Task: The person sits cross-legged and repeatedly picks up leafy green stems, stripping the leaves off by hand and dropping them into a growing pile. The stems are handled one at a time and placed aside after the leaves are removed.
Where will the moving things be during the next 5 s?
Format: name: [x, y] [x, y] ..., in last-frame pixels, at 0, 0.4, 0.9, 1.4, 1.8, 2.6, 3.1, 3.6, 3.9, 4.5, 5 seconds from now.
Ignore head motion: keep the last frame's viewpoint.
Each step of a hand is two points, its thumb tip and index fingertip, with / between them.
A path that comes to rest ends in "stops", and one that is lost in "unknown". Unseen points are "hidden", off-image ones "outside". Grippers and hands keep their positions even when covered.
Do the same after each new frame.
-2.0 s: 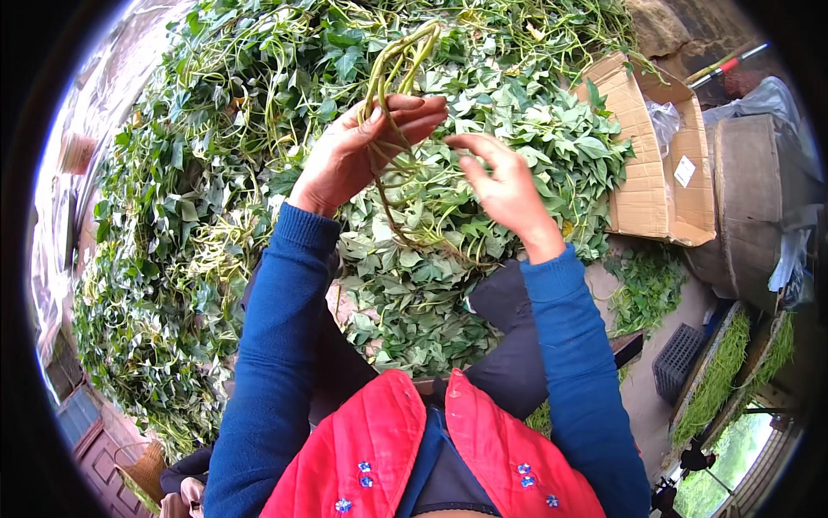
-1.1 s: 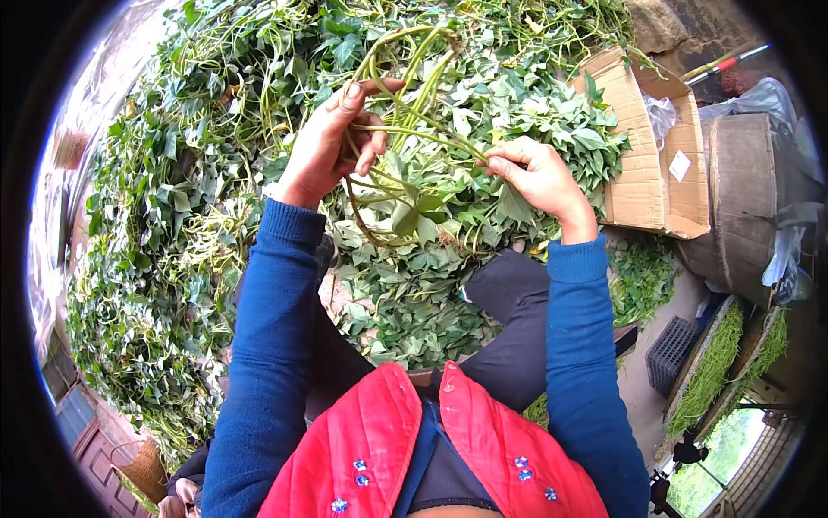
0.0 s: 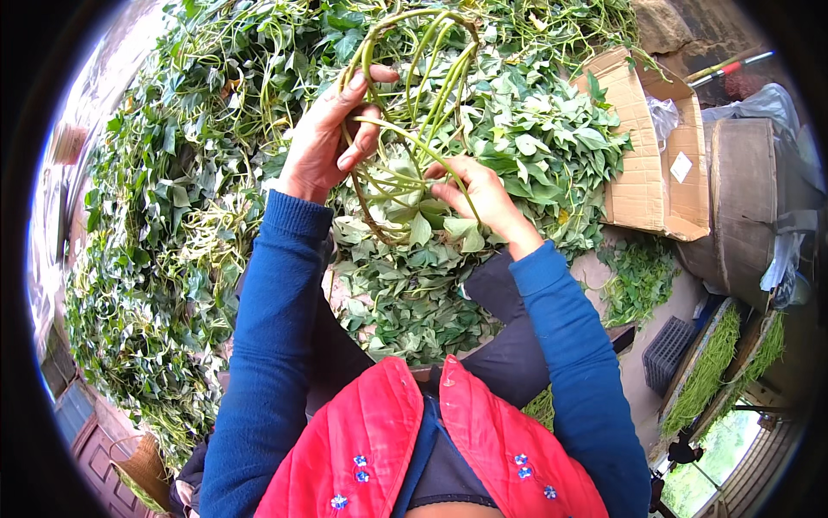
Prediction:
long leafy green vine: [408, 129] [403, 118] [416, 112] [412, 107] [411, 112] [385, 112] [387, 110] [388, 116] [376, 110] [375, 106] [383, 120]
left hand: [353, 74]/[392, 74] [344, 64]/[379, 62] [375, 65]/[401, 75] [396, 73]/[423, 78] [371, 67]/[396, 70] [348, 59]/[372, 58] [346, 61]/[368, 56] [349, 64]/[371, 59] [329, 60]/[354, 52] [323, 56]/[350, 48] [335, 60]/[369, 53]
right hand: [431, 189]/[427, 173] [450, 173]/[444, 164] [541, 135]/[534, 131] [455, 96]/[441, 92] [458, 139]/[462, 133] [499, 122]/[507, 132] [441, 158]/[442, 148] [491, 133]/[480, 131] [449, 167]/[451, 139] [479, 135]/[477, 131] [445, 171]/[434, 162]

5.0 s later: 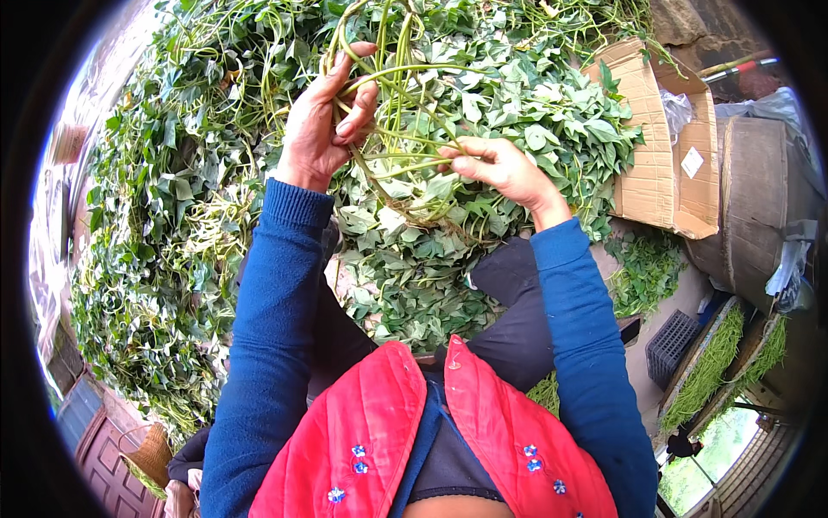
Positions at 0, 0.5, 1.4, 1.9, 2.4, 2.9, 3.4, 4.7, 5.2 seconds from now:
long leafy green vine: [388, 117] [398, 116] [360, 109] [353, 95] [330, 88] [430, 106] [422, 125] [403, 92] [394, 87]
left hand: [335, 55]/[372, 46] [347, 54]/[391, 50] [283, 48]/[323, 23] [245, 47]/[279, 15] [234, 52]/[263, 23] [422, 85]/[418, 99] [392, 80]/[415, 82] [341, 58]/[369, 58] [326, 57]/[354, 56]
right hand: [453, 169]/[442, 158] [472, 153]/[467, 146] [440, 181]/[434, 168] [475, 150]/[476, 145] [536, 122]/[533, 113] [452, 131]/[454, 117] [496, 145]/[492, 137] [532, 123]/[525, 118] [496, 136]/[491, 134]

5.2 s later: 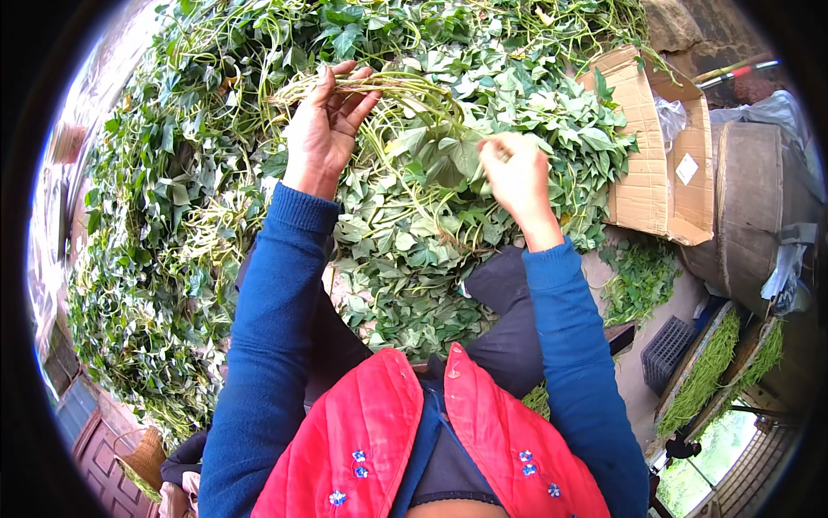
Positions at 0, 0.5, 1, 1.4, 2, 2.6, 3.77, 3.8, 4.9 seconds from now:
long leafy green vine: [388, 97] [400, 83] [391, 92] [388, 140] [385, 120] [389, 105] [418, 118] [421, 118] [442, 127]
left hand: [321, 67]/[348, 66] [321, 68]/[353, 65] [281, 70]/[311, 63] [302, 65]/[334, 71] [304, 67]/[340, 64] [305, 74]/[340, 61] [423, 107]/[423, 114] [424, 108]/[425, 114] [445, 136]/[444, 123]
right hand: [489, 146]/[484, 144] [439, 140]/[446, 116] [499, 147]/[488, 145] [475, 157]/[464, 135] [502, 137]/[494, 136] [507, 129]/[517, 104] [502, 126]/[503, 123] [510, 122]/[512, 120] [540, 125]/[540, 125]

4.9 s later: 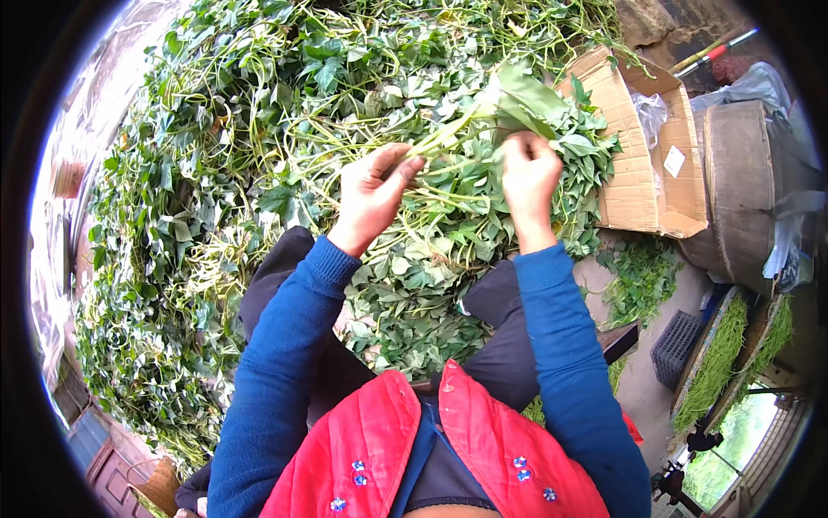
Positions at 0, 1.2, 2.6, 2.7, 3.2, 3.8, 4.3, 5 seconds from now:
long leafy green vine: [414, 155] [399, 153] [370, 191] [362, 192] [364, 239] [370, 227] [362, 236] [413, 230]
left hand: [417, 164]/[416, 151] [397, 160]/[401, 143] [415, 197]/[420, 183] [424, 224]/[434, 212] [450, 317]/[457, 308] [411, 327]/[434, 321] [330, 139]/[355, 123] [384, 205]/[380, 188]
right hand: [509, 140]/[510, 140] [562, 122]/[570, 104] [445, 192]/[451, 189] [459, 201]/[467, 202] [701, 253]/[708, 250] [403, 179]/[397, 171] [431, 307]/[412, 291] [424, 178]/[429, 171]

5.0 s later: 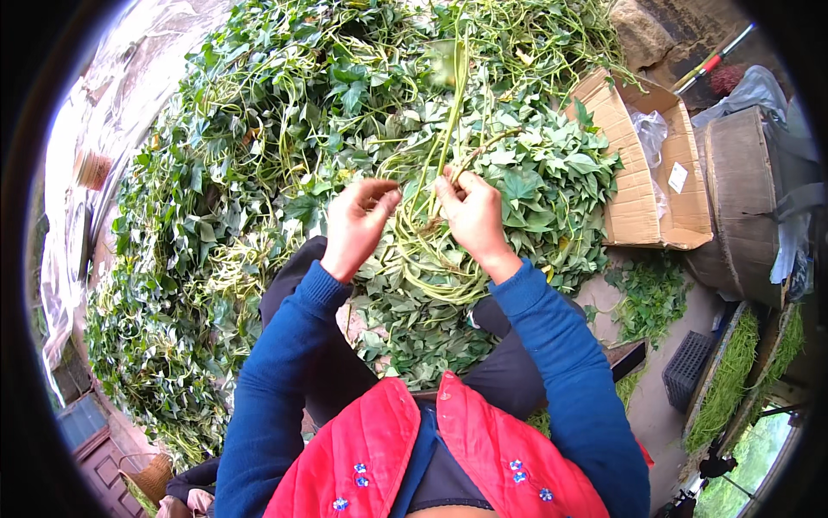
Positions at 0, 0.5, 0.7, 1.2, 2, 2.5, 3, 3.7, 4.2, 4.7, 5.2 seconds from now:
long leafy green vine: [427, 227] [425, 220] [426, 218] [420, 219] [415, 224] [422, 226] [420, 231] [402, 227] [397, 215] [425, 229] [422, 232]
bunch of green leaf stalks: hidden hidden hidden hidden [451, 190] [465, 179] [502, 166] [432, 208] [428, 204] [451, 195] [457, 194]
left hand: [402, 203]/[400, 189] [411, 172]/[414, 164] [421, 172]/[428, 164] [422, 169]/[428, 168] [412, 154]/[422, 158] [420, 174]/[418, 161] [430, 181]/[437, 186] [385, 150]/[400, 150] [359, 135]/[379, 133] [398, 158]/[411, 159] [427, 171]/[429, 171]
right hand: [437, 181]/[442, 176] [452, 192]/[460, 177] [466, 177]/[474, 154] [446, 179]/[454, 166] [456, 196]/[449, 191] [447, 179]/[454, 169] [481, 160]/[483, 155] [417, 222]/[414, 210] [413, 211]/[418, 213] [432, 192]/[443, 199] [442, 185]/[452, 188]

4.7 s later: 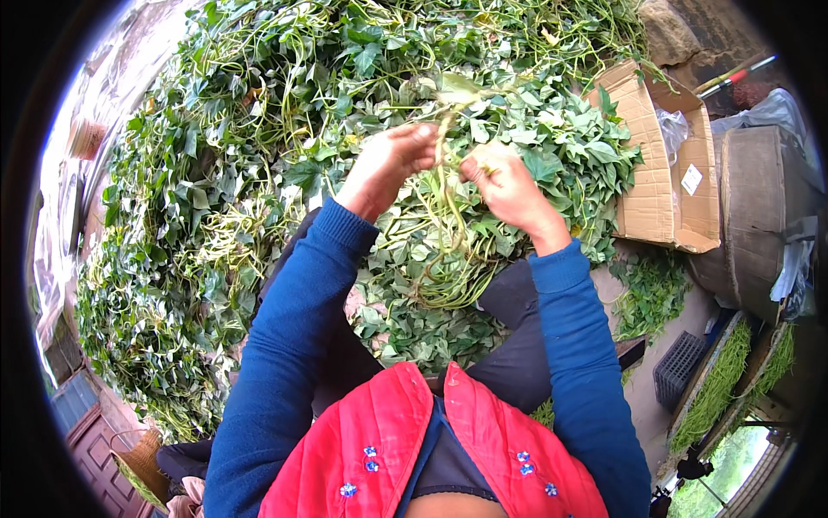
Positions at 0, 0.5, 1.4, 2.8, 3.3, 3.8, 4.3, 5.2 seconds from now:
long leafy green vine: [446, 207] [442, 210] [428, 190] [434, 206] [432, 200] [427, 203] [435, 172] [423, 133]
bunch of green leaf stalks: [479, 172] [486, 171] [443, 193] [471, 181] [466, 176] [464, 175] [462, 205] [448, 164]
left hand: [423, 126]/[435, 128] [453, 143]/[453, 143] [417, 118]/[414, 121] [410, 120]/[424, 116] [436, 145]/[431, 138] [438, 137]/[427, 138] [408, 101]/[407, 105] [381, 105]/[389, 110]
right hand: [458, 167]/[468, 176] [471, 161]/[479, 165] [434, 189]/[436, 175] [452, 179]/[443, 173] [460, 172]/[463, 165] [444, 179]/[450, 182] [437, 189]/[431, 196] [443, 163]/[468, 115]

